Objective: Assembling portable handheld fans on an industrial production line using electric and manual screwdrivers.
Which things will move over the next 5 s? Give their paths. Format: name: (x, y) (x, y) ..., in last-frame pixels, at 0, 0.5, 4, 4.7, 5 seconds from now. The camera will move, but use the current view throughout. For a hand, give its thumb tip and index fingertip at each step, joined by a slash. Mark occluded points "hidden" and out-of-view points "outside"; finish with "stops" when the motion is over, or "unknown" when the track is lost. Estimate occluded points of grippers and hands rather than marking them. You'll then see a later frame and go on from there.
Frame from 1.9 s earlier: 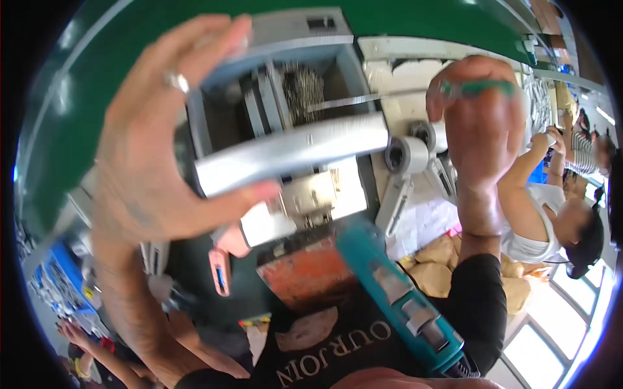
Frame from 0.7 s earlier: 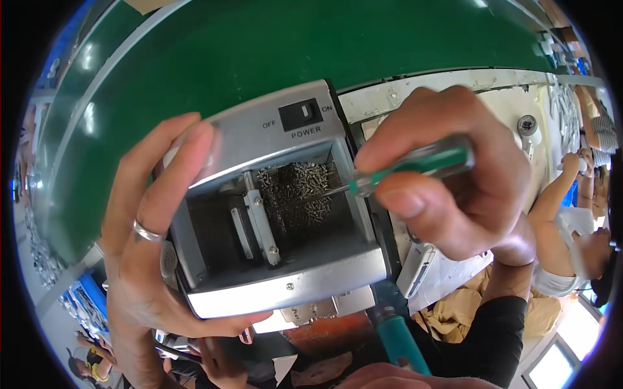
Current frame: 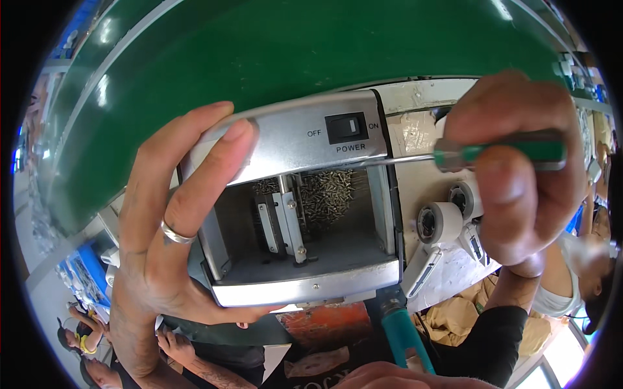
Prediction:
silver screw feeder machine: (294, 204) (305, 205) (314, 185) (325, 160) (373, 81)
green-handled manual screwdriver: (448, 156) (452, 178) hidden (403, 260) (403, 260)
left hand: (275, 286)/(247, 122) (277, 285)/(251, 120) (215, 141)/(258, 52) (228, 84)/(266, 24) (339, 68)/(342, 20)
right hand: (443, 186)/(437, 125) (462, 214)/(448, 134) (536, 230)/(524, 212) (528, 133)/(503, 80) outside

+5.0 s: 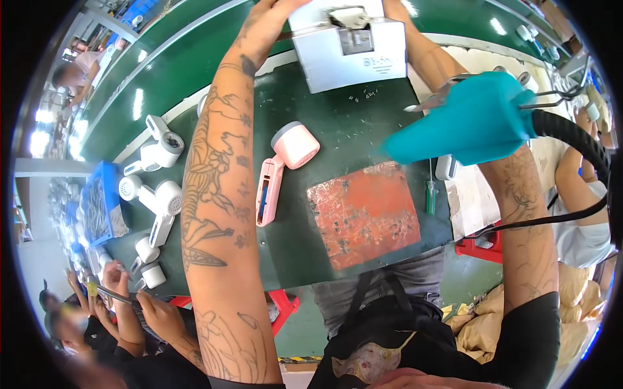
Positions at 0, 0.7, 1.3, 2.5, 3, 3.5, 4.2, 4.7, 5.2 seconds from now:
silver screw feeder machine: (346, 41) (310, 54) (307, 51) (302, 48) (307, 50) (297, 52) (305, 53) (279, 60) (314, 44)
left hand: outside outside/(277, 1) outside outside outside outside outside/(274, 2) outside outside/(284, 2)
right hand: outside outside outside/(321, 4) outside outside/(342, 9) outside outside outside/(274, 0) outside/(298, 12)

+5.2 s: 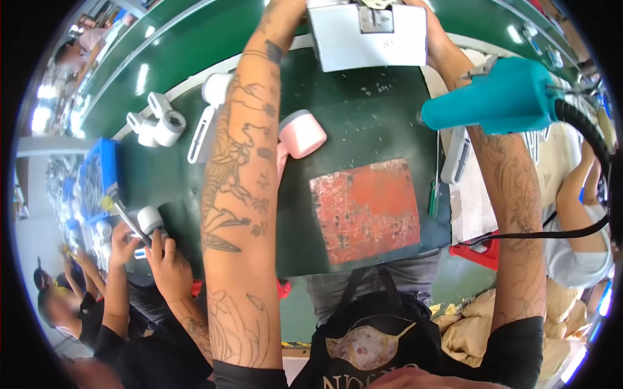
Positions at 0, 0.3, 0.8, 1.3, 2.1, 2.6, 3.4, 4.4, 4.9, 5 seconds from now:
silver screw feeder machine: (368, 27) (356, 34) (359, 35) (359, 28) (356, 25) (340, 23) (369, 62) (373, 59) (362, 41) (358, 41)
green-handled manual screwdriver: (435, 180) (435, 180) (435, 180) (435, 180) (416, 165) (424, 176) (504, 192) (495, 69) (458, 22) (449, 16)
left hand: outside outside outside outside outside outside (351, 46)/outside (365, 79)/(338, 7) (366, 101)/(345, 11) (361, 92)/(344, 14)
right hand: outside outside outside (437, 174)/(422, 170) (431, 202)/(425, 184) (433, 190)/(424, 169) (503, 174)/(500, 168) (510, 86)/(490, 69) (498, 8)/(475, 6) (488, 6)/(468, 3)

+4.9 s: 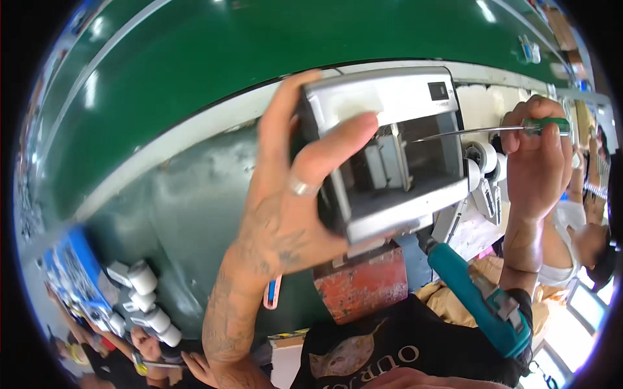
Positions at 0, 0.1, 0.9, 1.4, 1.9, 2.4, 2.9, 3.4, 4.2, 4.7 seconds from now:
silver screw feeder machine: (385, 156) (377, 152) (356, 152) (354, 150) (356, 156) (359, 160) (351, 160) (385, 161) (354, 93) (355, 114)
green-handled manual screwdriver: (506, 128) (502, 122) (475, 167) (472, 153) (471, 155) (478, 138) (477, 117) (562, 118) (420, 249) (420, 249)
left hand: (377, 224)/(373, 117) (372, 216)/(372, 125) (327, 127)/(219, 108) (329, 126)/(218, 106) (326, 128)/(221, 109) (316, 143)/(225, 113) (294, 149)/(215, 113) (369, 207)/(354, 107) (342, 44)/(304, 6) (340, 27)/(324, 9)
right hand: (557, 129)/(529, 98) (551, 129)/(525, 93) (534, 188)/(519, 162) (524, 166)/(507, 143) (521, 165)/(503, 142) (500, 145)/(482, 123) (484, 133)/(467, 110) (577, 122)/(554, 91) (429, 249)/(439, 239) (420, 268)/(443, 224)

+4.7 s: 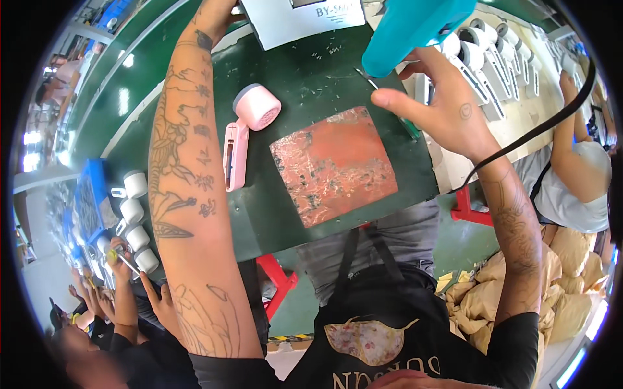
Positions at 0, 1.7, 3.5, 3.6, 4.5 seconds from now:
silver screw feeder machine: (304, 16) (307, 14) (321, 10) (323, 10) (305, 7)
right hand: (378, 98)/(390, 54) outside outside outside outside

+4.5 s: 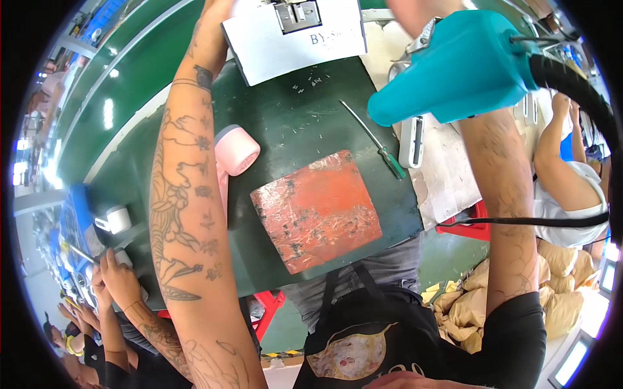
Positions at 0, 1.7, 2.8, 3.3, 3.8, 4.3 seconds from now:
silver screw feeder machine: (295, 31) (306, 51) (319, 26) (306, 36) (317, 25) (314, 23)
green-handled manual screwdriver: (377, 144) (377, 144) (377, 144) (400, 118) (424, 91) (448, 64)
teal electric screwdriver: (458, 70) (549, 141) (555, 113) (525, 130) (465, 156) (465, 156)
left hand: outside outside (312, 90)/outside (311, 92)/outside (322, 100)/outside (314, 95)/outside
right hand: outside (528, 160)/(516, 70) (574, 163)/(542, 81) (550, 145)/(530, 129) (396, 170)/(409, 147) (453, 87)/(454, 82)

